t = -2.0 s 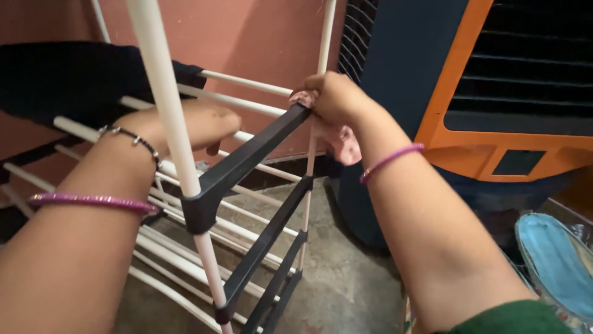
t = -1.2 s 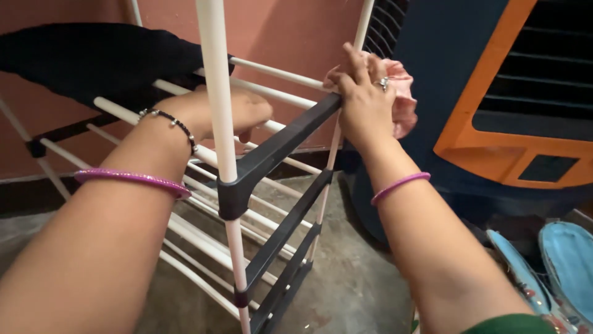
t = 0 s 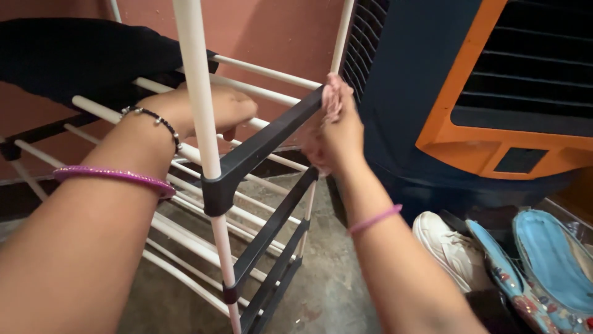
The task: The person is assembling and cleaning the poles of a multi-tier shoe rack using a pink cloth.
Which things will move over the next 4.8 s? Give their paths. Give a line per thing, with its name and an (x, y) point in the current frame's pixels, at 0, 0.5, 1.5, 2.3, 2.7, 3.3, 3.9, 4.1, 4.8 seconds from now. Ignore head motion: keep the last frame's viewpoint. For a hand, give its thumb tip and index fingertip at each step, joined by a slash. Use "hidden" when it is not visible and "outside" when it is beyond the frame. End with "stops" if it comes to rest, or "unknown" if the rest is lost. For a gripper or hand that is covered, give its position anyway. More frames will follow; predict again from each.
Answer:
pink patterned cloth: (326, 119) (302, 131) (314, 133) (307, 160) (302, 165) (303, 167) (301, 169) (303, 171) (229, 257)
left hand: (254, 105)/(245, 119) (245, 110)/(244, 126) (254, 109)/(247, 126) (252, 110)/(242, 133) (252, 113)/(240, 133) (251, 108)/(238, 133) (250, 110)/(239, 129) (252, 109)/(243, 127) (230, 116)/(223, 120)
right hand: (332, 94)/(331, 75) (307, 115)/(305, 92) (331, 123)/(333, 113) (326, 132)/(330, 102) (315, 130)/(331, 104) (315, 137)/(329, 106) (319, 143)/(330, 108) (300, 163)/(320, 124) (251, 227)/(231, 180)

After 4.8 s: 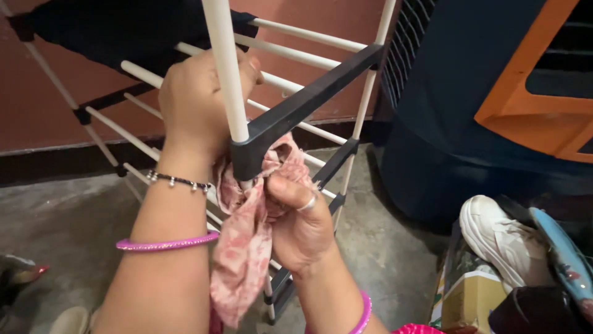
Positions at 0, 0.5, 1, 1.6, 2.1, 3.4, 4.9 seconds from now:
pink patterned cloth: (250, 213) (246, 225) (256, 231) (253, 219) (267, 205) (257, 216) (230, 219)
left hand: (260, 68)/(253, 74) (232, 72)/(240, 82) (221, 96)/(241, 94) (226, 77)/(226, 90) (224, 79)/(226, 93) (222, 82)/(226, 89) (222, 80)/(225, 86)
right hand: (273, 184)/(257, 135) (243, 191)/(242, 154) (260, 184)/(268, 180) (242, 188)/(262, 181) (293, 141)/(279, 168) (247, 175)/(255, 175) (246, 191)/(240, 167)

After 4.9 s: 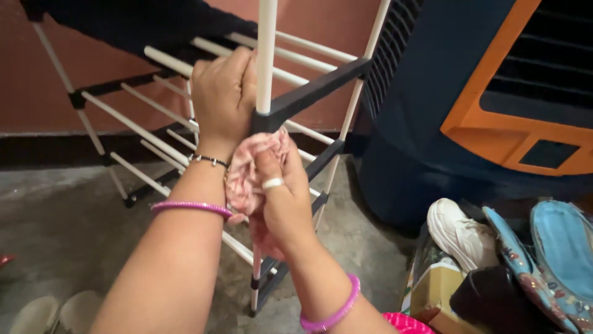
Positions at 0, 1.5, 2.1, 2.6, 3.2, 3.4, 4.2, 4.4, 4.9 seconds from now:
pink patterned cloth: (250, 178) (245, 208) (245, 206) (245, 178) (247, 176) (247, 207) (328, 148) (319, 142) (322, 156)
right hand: (268, 152)/(260, 136) (253, 194)/(254, 180) (254, 191)/(255, 178) (251, 156)/(248, 152) (251, 155)/(251, 151) (255, 188)/(257, 177) (332, 98)/(337, 84) (334, 88)/(326, 86) (333, 118)/(327, 120)

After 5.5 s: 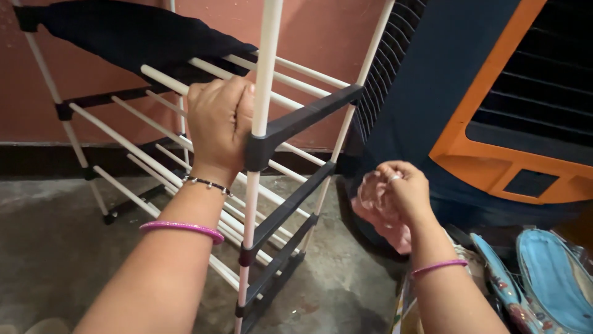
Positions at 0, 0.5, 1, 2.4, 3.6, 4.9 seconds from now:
pink patterned cloth: (380, 206) (342, 183) (332, 179) (348, 138) (314, 134) (316, 129)
right hand: (383, 168)/(380, 169) (329, 131)/(334, 114) (336, 140)/(335, 144) (282, 104)/(277, 101) (286, 112)/(283, 109) (315, 105)/(310, 104)

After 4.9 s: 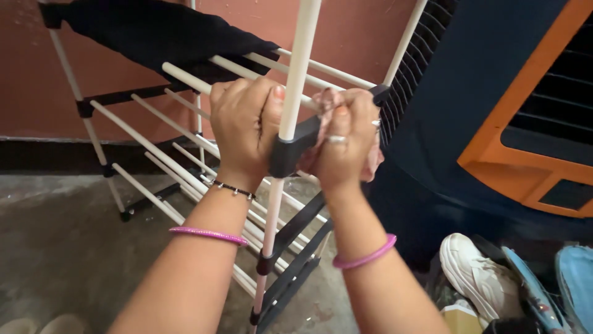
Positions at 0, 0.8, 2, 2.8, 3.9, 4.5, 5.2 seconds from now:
pink patterned cloth: (338, 132) (371, 98) (334, 128) (343, 124) (373, 98) (315, 151) (377, 96)
right hand: (338, 106)/(333, 106) (386, 74)/(376, 77) (340, 107)/(335, 100) (360, 100)/(355, 104) (385, 79)/(379, 84) (312, 133)/(311, 128) (392, 79)/(384, 83)

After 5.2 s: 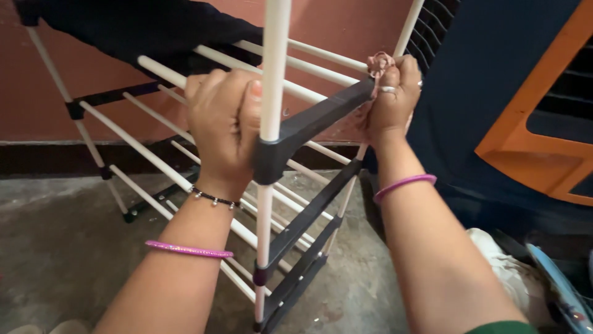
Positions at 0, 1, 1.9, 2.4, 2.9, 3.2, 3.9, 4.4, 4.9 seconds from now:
pink patterned cloth: (375, 85) (339, 109) (370, 118) (373, 120) (378, 113) (376, 120) (369, 120) (383, 115) (380, 123)
left hand: (257, 85)/(263, 100) (259, 81)/(265, 96) (250, 84)/(260, 92) (253, 86)/(261, 98) (250, 82)/(262, 91) (254, 83)/(266, 86) (252, 80)/(255, 97) stops
right hand: (392, 66)/(383, 70) (359, 86)/(351, 83) (374, 64)/(368, 66) (372, 64)/(365, 65) (365, 56)/(368, 62) (383, 71)/(377, 66) (381, 83)/(377, 68) (369, 56)/(367, 61) (384, 71)/(377, 65)

